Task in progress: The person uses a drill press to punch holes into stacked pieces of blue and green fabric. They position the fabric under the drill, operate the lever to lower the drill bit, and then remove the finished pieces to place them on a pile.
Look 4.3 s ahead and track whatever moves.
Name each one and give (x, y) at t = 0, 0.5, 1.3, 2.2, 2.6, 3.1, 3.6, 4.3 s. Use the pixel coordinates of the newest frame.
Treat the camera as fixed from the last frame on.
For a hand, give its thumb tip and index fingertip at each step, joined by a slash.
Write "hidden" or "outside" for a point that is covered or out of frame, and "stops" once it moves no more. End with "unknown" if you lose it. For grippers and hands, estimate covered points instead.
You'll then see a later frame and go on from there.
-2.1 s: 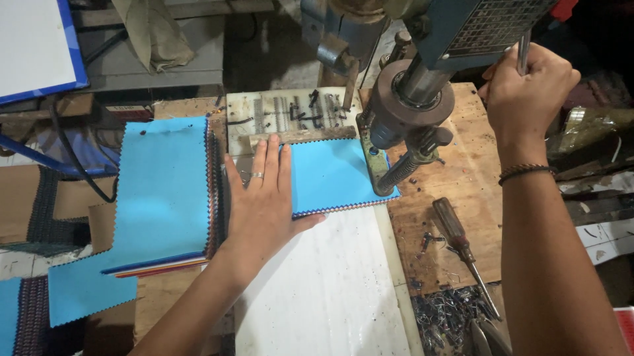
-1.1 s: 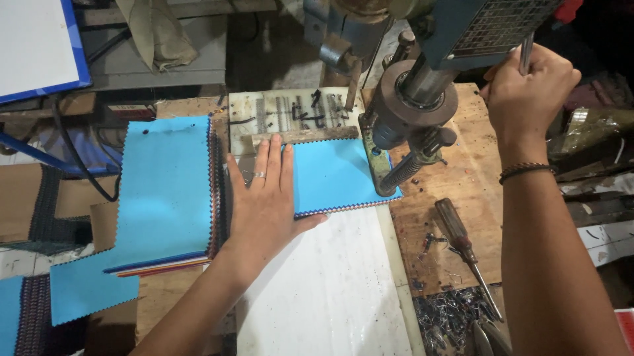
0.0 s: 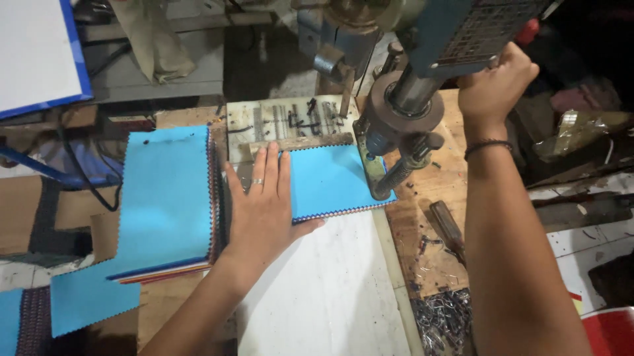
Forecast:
fabric swatch stack with blue and green faces: (329, 182) (327, 186) (326, 190) (322, 184) (321, 186) (330, 227) outside outside
brown-handled screwdriver: (454, 242) (454, 242) (454, 242) (454, 242) (454, 242) (454, 242) (454, 242) (465, 258)
drill press feed lever with red knobs: (497, 57) (493, 57) hidden (516, 77) stops
left hand: (323, 224)/(284, 153) (320, 233)/(285, 163) (308, 239)/(292, 170) (279, 186)/(248, 194) (280, 190)/(247, 196) (305, 254)/(287, 254) outside (345, 337)/(300, 333)
right hand: (476, 45)/(494, 76) (485, 64)/(475, 85) unknown

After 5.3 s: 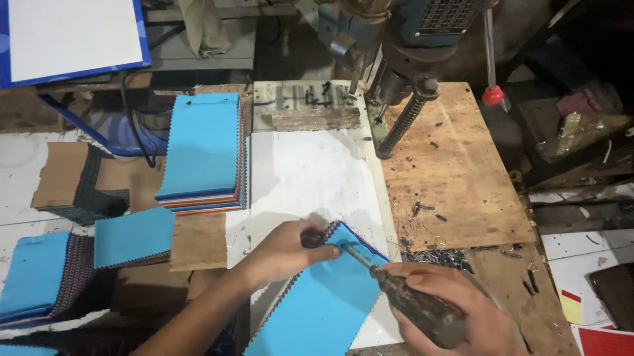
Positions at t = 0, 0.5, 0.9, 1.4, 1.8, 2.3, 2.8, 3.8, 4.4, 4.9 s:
fabric swatch stack with blue and green faces: (317, 297) (315, 300) (314, 300) (321, 297) (322, 295) (322, 295) (318, 299) (322, 281) stops
brown-handled screwdriver: (396, 285) (365, 275) (367, 292) (481, 235) (411, 219) hidden hidden (440, 235) stops
left hand: (338, 250)/(329, 237) (343, 250)/(337, 236) (340, 250)/(340, 240) (340, 249)/(335, 230) (340, 251)/(327, 221) (341, 250)/(325, 219) (337, 257)/(316, 212) (270, 337)/(278, 320) (270, 344)/(262, 316) (273, 259)/(263, 251)
right hand: (397, 318)/(407, 276) (365, 296)/(365, 262) (383, 326)/(374, 282) (460, 256)/(481, 205) (410, 226)/(402, 203) (340, 241)/(339, 228) (336, 243)/(332, 231) (403, 309)/(380, 298) (371, 297)/(379, 274) (364, 294)/(379, 272)

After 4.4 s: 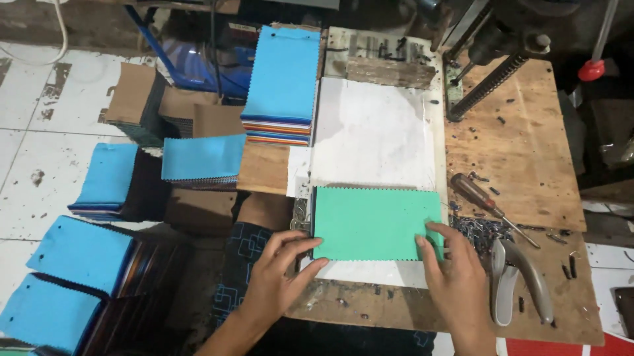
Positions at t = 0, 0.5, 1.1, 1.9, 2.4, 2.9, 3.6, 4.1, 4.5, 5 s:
fabric swatch stack with blue and green faces: (376, 224) (376, 223) (379, 234) (378, 230) (374, 234) (380, 230) (372, 214) (370, 205) (370, 204) (370, 200)
left hand: (323, 266)/(319, 241) (335, 195)/(321, 189) (377, 227)/(336, 192) (373, 209)/(330, 192) (401, 229)/(366, 193) (416, 224)/(380, 194) (391, 191)/(358, 179) (394, 183)/(366, 166) (392, 184)/(363, 168) (392, 178)/(363, 164)
right hand: (420, 245)/(428, 228) (413, 241)/(429, 226) (411, 242)/(429, 225) (412, 240)/(430, 222) (424, 219)/(438, 217) (426, 213)/(431, 198) (433, 220)/(443, 210) (375, 261)/(379, 241) (375, 263)/(379, 248) (373, 259)/(377, 250)

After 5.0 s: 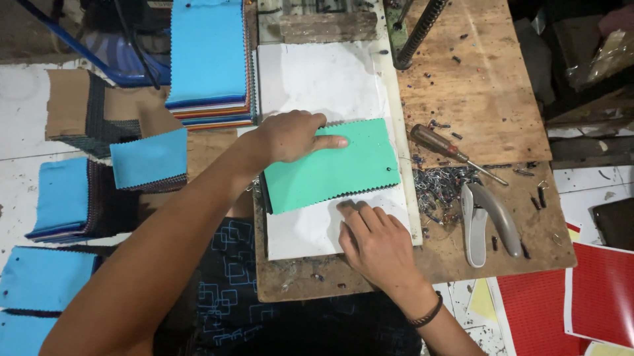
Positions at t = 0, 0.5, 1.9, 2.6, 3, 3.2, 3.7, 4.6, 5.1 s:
fabric swatch stack with blue and green faces: (332, 166) (329, 160) (324, 161) (320, 160) (321, 161) (319, 161) (340, 157) (345, 120) (344, 62)
left hand: (347, 139)/(320, 130) (343, 136)/(321, 128) (268, 193)/(251, 191) (263, 136)/(247, 154) (272, 144)/(249, 159) (270, 143)/(250, 148) (291, 134)/(265, 124) (297, 160)/(295, 135) (301, 103)/(299, 72)
right hand: (342, 226)/(345, 216) (346, 216)/(349, 194) (370, 148)/(391, 147) (369, 148)/(391, 135) (365, 148)/(388, 134) (364, 149)/(386, 133) (389, 147)/(412, 139) (402, 111)/(416, 108) (404, 65)/(404, 57)

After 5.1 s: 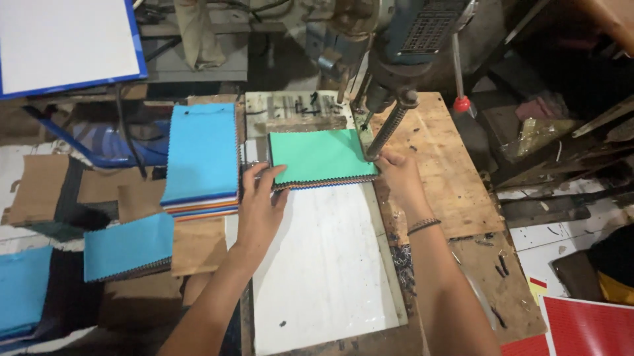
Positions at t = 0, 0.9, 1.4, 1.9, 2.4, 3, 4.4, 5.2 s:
left hand: (285, 193)/(283, 169) (285, 186)/(286, 161) (281, 187)/(284, 160) (280, 189)/(287, 162) (320, 185)/(307, 148) (313, 185)/(291, 137) stops
right hand: (371, 159)/(370, 152) (377, 152)/(377, 146) (375, 154)/(374, 147) (371, 151)/(377, 147) (369, 154)/(374, 148) (367, 152)/(371, 145) (366, 152)/(366, 143) (347, 181)/(341, 162)

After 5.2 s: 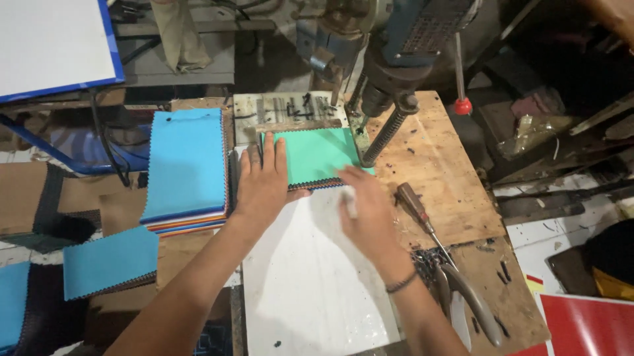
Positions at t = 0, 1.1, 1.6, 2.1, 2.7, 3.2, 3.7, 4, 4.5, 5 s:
drill press feed lever with red knobs: (459, 67) (493, 4) outside outside outside (521, 8) (517, 15) (515, 22) (506, 16) (496, 18)
right hand: (343, 192)/(336, 172) outside outside outside outside outside outside/(622, 1) outside/(617, 11) outside/(575, 49) (511, 11)/(556, 41)

